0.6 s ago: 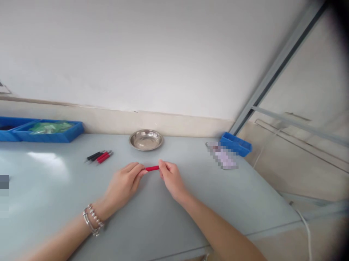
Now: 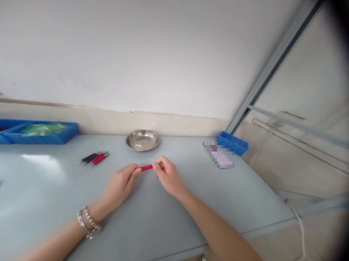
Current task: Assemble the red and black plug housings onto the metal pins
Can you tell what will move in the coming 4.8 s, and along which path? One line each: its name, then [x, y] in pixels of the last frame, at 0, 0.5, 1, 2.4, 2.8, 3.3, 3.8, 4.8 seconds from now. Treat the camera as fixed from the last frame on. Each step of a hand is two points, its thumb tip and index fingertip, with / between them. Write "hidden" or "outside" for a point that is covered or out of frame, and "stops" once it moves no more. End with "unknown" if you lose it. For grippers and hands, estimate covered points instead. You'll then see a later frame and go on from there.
red-grip pen barrel: [146, 167] [146, 168] [146, 167] [140, 161] [141, 160] [142, 159] [86, 149] [91, 155]
silver metal pen tip: hidden hidden hidden [163, 164] [169, 165] [173, 165] stops
left hand: [142, 169]/[137, 180] [141, 171]/[138, 178] [141, 170]/[139, 177] [135, 160]/[131, 176] [137, 162]/[133, 173] [133, 161]/[132, 162] [81, 151]/[80, 154] [85, 156]/[84, 158]
right hand: [153, 163]/[158, 171] [152, 165]/[156, 170] [152, 167]/[155, 166] [162, 166]/[159, 166] [169, 165]/[168, 165] [172, 165]/[172, 165] stops

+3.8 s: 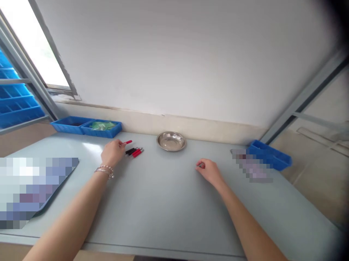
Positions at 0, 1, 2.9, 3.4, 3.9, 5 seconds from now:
red-grip pen barrel: [128, 142] [131, 148] stops
red-grip pen barrel: [137, 154] [137, 154] [141, 155] [145, 156] [170, 159] [176, 162]
silver metal pen tip: [142, 150] [142, 150] [145, 152] [149, 153] [177, 156] hidden
left hand: [125, 144]/[123, 146] [127, 148]/[125, 149] [142, 156]/[139, 158] [142, 159]/[140, 160] [166, 163]/[166, 161] [170, 164]/[167, 167]
right hand: [198, 168]/[196, 167] [199, 169]/[196, 168] [226, 160]/[223, 157] unknown

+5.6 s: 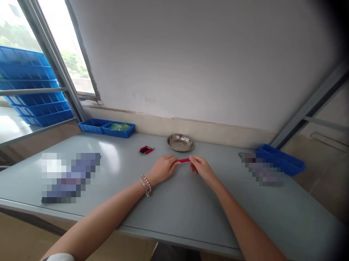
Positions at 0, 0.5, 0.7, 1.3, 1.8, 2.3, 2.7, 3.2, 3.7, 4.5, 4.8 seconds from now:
red-grip pen barrel: [184, 160] [184, 161] [183, 161] [148, 135] [139, 146] [142, 147] [144, 147] stops
red-grip pen barrel: [148, 152] [148, 152] [148, 152] [148, 152] [148, 152] [148, 152] [148, 152] [148, 152] [154, 155] [169, 158] [182, 166]
silver metal pen tip: hidden hidden hidden [202, 155] [206, 159] [204, 166] hidden hidden hidden hidden hidden
silver metal pen tip: [153, 149] [153, 149] [153, 149] [153, 149] [153, 149] [153, 149] [153, 149] [153, 149] [158, 152] [174, 157] hidden
left hand: [180, 162]/[177, 166] [180, 163]/[178, 166] [179, 161]/[175, 169] [146, 139]/[146, 146] [136, 146]/[134, 149] [140, 147]/[140, 148] [141, 147]/[143, 149] [144, 146]/[144, 147] [154, 149]/[153, 149] [165, 161]/[165, 161] [179, 169]/[178, 169]
right hand: [189, 155]/[191, 166] [187, 157]/[189, 165] [187, 158]/[189, 162] [199, 155]/[200, 154] [205, 159]/[205, 160] [204, 166]/[203, 168] [203, 166]/[202, 167] [203, 165]/[203, 166] [203, 165]/[203, 165] [192, 158]/[192, 161] [185, 159]/[187, 172]

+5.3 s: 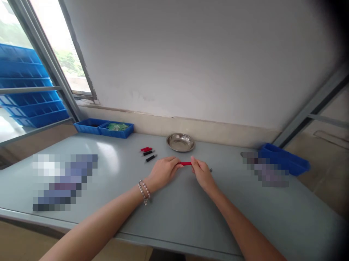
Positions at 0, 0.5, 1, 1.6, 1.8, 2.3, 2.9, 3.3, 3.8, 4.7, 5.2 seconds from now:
red-grip pen barrel: [186, 164] [183, 165] [151, 139] [143, 147] [143, 148] [145, 149] hidden hidden hidden [150, 153] [150, 153]
black-grip pen barrel: [150, 158] [150, 158] [150, 158] [150, 158] [150, 158] [150, 158] [150, 158] [151, 154] [166, 155] [185, 160] [184, 160]
silver metal pen tip: [156, 155] [156, 155] [156, 155] [156, 155] [156, 155] [156, 155] [156, 155] [154, 153] [172, 152] hidden hidden
left hand: [183, 165]/[179, 168] [182, 162]/[173, 173] [149, 140]/[148, 144] [139, 147]/[140, 147] [139, 146]/[141, 146] [142, 147]/[142, 147] [142, 148]/[144, 148] [150, 156]/[147, 156] [164, 159]/[162, 159] [181, 164]/[177, 164] [179, 161]/[176, 164]
right hand: [191, 156]/[195, 170] [190, 160]/[193, 168] [201, 159]/[200, 159] [201, 163]/[201, 164] [202, 163]/[202, 165] [205, 164]/[205, 164] [204, 165]/[203, 165] [205, 164]/[203, 165] [191, 158]/[191, 160] [191, 156]/[194, 167] [190, 157]/[193, 166]

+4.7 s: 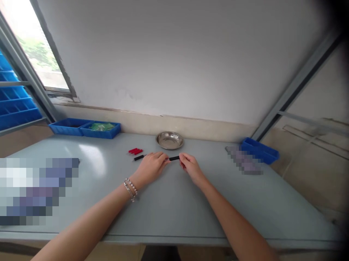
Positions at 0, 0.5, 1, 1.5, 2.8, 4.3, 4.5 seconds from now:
black-grip pen barrel: [174, 158] [173, 157] [173, 158] [174, 159] [166, 153] [135, 150] [135, 149]
left hand: [170, 161]/[167, 162] [169, 159]/[166, 163] [169, 159]/[166, 162] [169, 160]/[167, 164] [164, 153]/[159, 163] [131, 148]/[133, 150] [134, 148]/[134, 148]
right hand: [179, 153]/[183, 164] [179, 154]/[182, 163] [178, 156]/[181, 161] [179, 157]/[182, 159] [185, 155]/[189, 156] [192, 158]/[192, 158] [193, 157]/[192, 157]

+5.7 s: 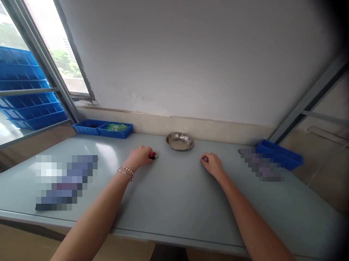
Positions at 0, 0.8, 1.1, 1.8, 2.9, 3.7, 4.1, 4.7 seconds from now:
black-grip pen barrel: [153, 157] [172, 160] [178, 164] [184, 159] [181, 160] [180, 160] [181, 160] [149, 136]
silver metal pen tip: [157, 155] [178, 158] [184, 163] hidden hidden hidden hidden [206, 150]
left hand: [151, 160]/[150, 158] [171, 163]/[172, 160] [178, 167]/[178, 164] [178, 160]/[175, 164] [179, 156]/[172, 169] [178, 155]/[170, 167] [177, 155]/[169, 166] [147, 138]/[146, 145]
right hand: [203, 160]/[202, 160] [186, 158]/[186, 163] [183, 160]/[187, 169] [188, 156]/[191, 164] [186, 159]/[189, 161] [187, 155]/[187, 166] [186, 158]/[188, 163] [204, 150]/[205, 150]

